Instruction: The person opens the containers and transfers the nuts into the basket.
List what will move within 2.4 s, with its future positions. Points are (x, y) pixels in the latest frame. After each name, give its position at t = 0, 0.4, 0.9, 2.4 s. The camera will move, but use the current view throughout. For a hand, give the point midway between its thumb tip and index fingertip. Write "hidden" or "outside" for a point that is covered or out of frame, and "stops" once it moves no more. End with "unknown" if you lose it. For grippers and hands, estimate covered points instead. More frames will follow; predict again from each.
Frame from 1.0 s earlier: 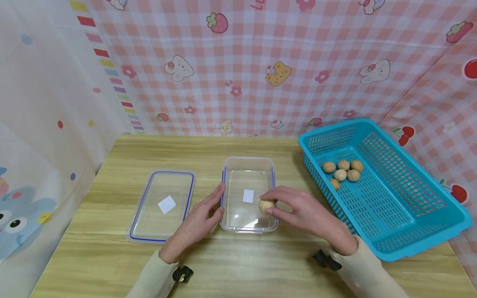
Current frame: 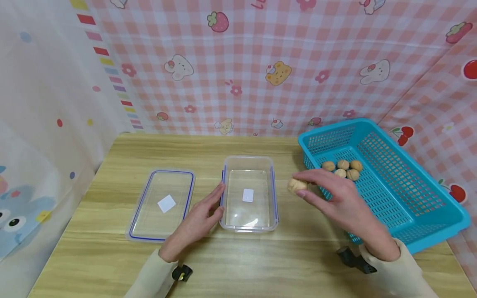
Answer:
light brown walnut: (297, 186) (321, 177) (343, 173) (348, 183)
right hand: (292, 183) (316, 176) (335, 171) (338, 178)

